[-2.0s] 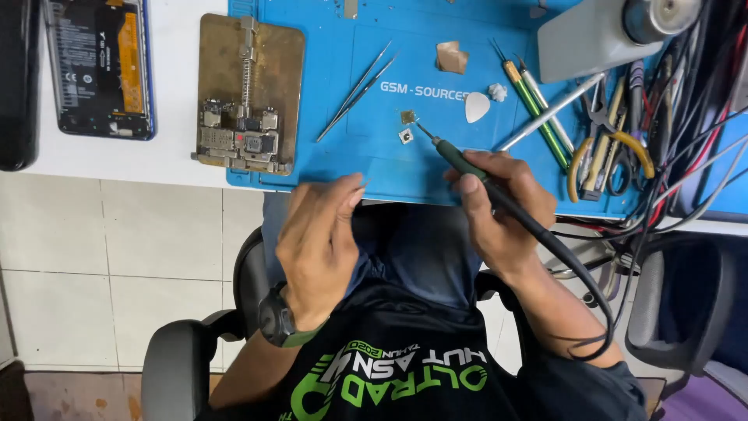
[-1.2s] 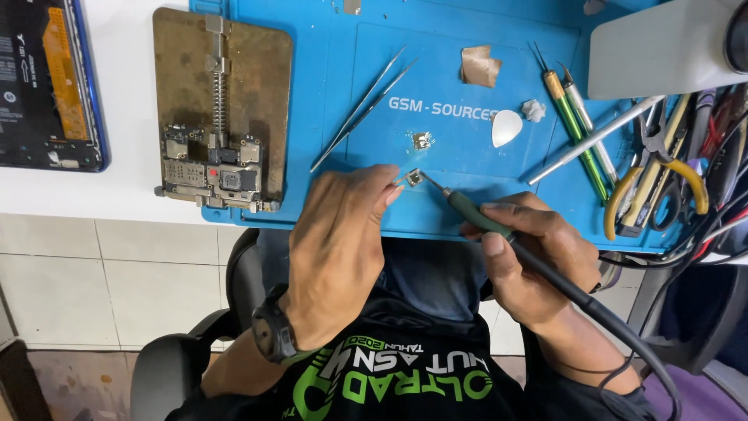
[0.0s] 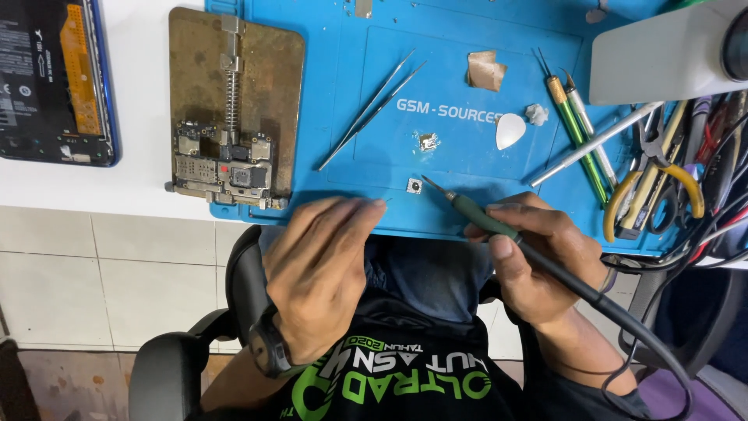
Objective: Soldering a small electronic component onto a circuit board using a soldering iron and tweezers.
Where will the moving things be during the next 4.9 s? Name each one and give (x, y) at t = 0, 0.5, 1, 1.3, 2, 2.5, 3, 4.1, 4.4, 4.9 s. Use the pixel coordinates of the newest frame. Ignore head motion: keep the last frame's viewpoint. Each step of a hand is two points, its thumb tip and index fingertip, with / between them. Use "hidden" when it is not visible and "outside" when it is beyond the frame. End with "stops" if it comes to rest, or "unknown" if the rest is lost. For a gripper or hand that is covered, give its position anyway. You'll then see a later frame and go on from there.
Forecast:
green and black soldering iron: (520, 244) (511, 257) (521, 239) (516, 244) (536, 250) (516, 276) (486, 277) (475, 279) (474, 275) (470, 269)
thin copper desoldering wick: (393, 205) (394, 209) (394, 213) (394, 215) (403, 202) (408, 192) stops
left hand: (369, 215)/(378, 204) (362, 216)/(385, 205) (384, 218)/(375, 204) (396, 215)/(382, 203) (401, 206)/(389, 189) (408, 207)/(399, 196) (414, 204)/(396, 206) (411, 212)/(401, 207) (416, 215)/(400, 211) (412, 210)/(397, 208)
right hand: (497, 240)/(497, 216) (485, 253)/(485, 230) (498, 235)/(499, 211) (489, 239)/(490, 215) (515, 248)/(514, 224) (497, 277)/(503, 254) (469, 269)/(480, 255) (451, 257)/(453, 247) (448, 260)/(453, 250) (448, 257)/(449, 242)

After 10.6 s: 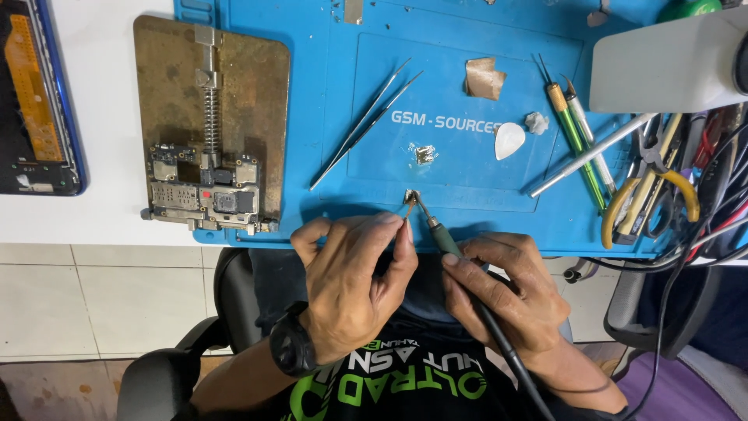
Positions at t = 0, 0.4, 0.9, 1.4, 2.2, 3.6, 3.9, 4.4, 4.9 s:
green and black soldering iron: (472, 289) (473, 289) (474, 293) (477, 302) (475, 304) (464, 299) (465, 294) (465, 301) (468, 301)
left hand: (411, 227)/(397, 221) (414, 228)/(399, 221) (416, 232)/(399, 225) (416, 233)/(400, 226) (414, 236)/(399, 229) (400, 236)/(385, 228) (402, 232)/(388, 223) (401, 237)/(385, 231) (407, 237)/(392, 231)
right hand: (446, 275)/(450, 259) (447, 276)/(454, 260) (449, 276)/(454, 262) (450, 280)/(455, 269) (450, 283)/(455, 272) (439, 287)/(444, 271) (440, 276)/(444, 261) (439, 287)/(443, 273) (443, 291)/(447, 273)

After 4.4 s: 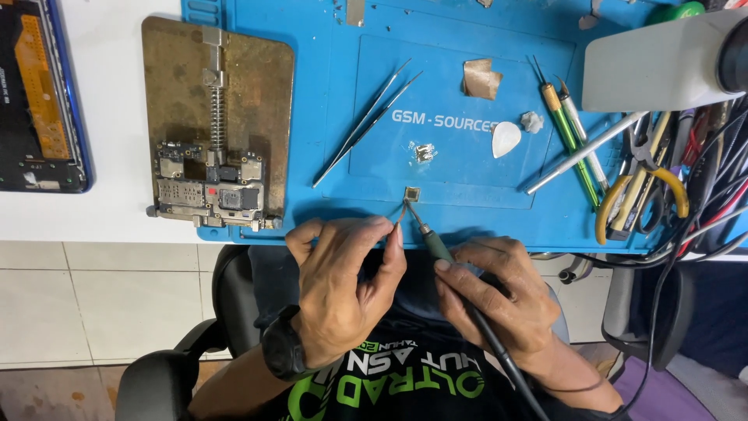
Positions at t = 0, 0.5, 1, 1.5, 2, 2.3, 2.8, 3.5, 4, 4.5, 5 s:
left hand: (402, 232)/(386, 226) (407, 233)/(393, 226) (414, 234)/(399, 227) (410, 233)/(393, 228) (417, 231)/(403, 223) (411, 235)/(400, 227) (417, 234)/(405, 225) (409, 233)/(396, 225) (408, 235)/(396, 225) (409, 234)/(395, 225) (415, 235)/(404, 227)

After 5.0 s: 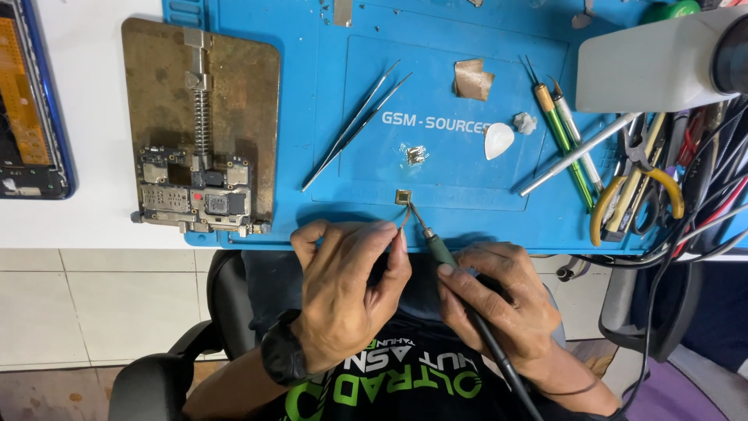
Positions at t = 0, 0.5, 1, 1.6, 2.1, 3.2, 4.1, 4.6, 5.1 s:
green and black soldering iron: (466, 298) (453, 296) (457, 285) (529, 221) (552, 236) (578, 256) (587, 287) (575, 276) (570, 270)
curved metal tweezers: (355, 129) (355, 129) (355, 129) (355, 129) (355, 129) (355, 129) (386, 154) (370, 170) (377, 191)
thin copper desoldering wick: (406, 219) (390, 216) (389, 207) (387, 177) (396, 172) (376, 155) (365, 136) (360, 126) (360, 126)
left hand: (407, 239)/(395, 231) (390, 235)/(378, 227) (388, 225)/(377, 221) (378, 207)/(356, 190) (386, 189)/(373, 167) (370, 183)/(371, 160) (344, 191)/(384, 209) (353, 189)/(370, 186) (362, 203)/(380, 205)
right hand: (443, 286)/(446, 271) (428, 283)/(433, 268) (430, 268)/(438, 254) (499, 223)/(498, 177) (514, 233)/(498, 183) (572, 262)/(575, 234) (572, 281)/(574, 257) (554, 267)/(560, 242) (552, 265)/(556, 240)

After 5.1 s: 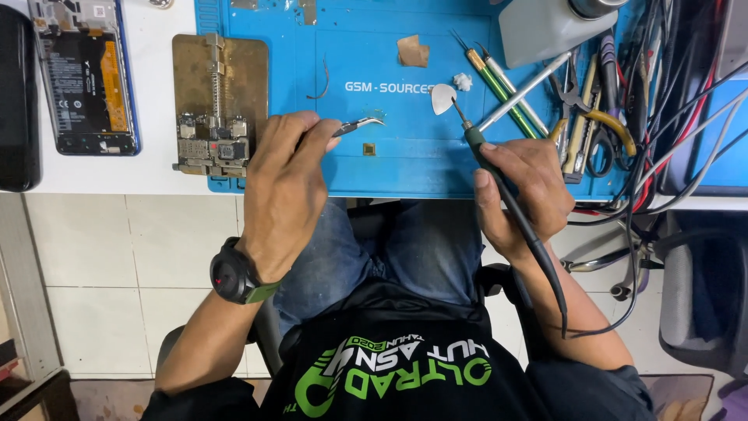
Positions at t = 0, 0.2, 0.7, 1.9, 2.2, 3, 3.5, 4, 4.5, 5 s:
curved metal tweezers: (341, 130) (344, 136) (350, 170) (341, 166) (348, 167) (343, 162) (338, 165) (337, 152) (340, 154) (371, 79)
small square IC chip: (378, 119) (379, 127) (386, 156) (386, 151) stops
left hand: (326, 135)/(338, 133) (329, 140)/(340, 136) (339, 175)/(347, 169) (328, 172)/(337, 161) (337, 174)/(343, 164) (326, 174)/(339, 161) (323, 176)/(333, 165) (322, 163)/(333, 152) (320, 165)/(336, 151) (366, 98)/(359, 74)

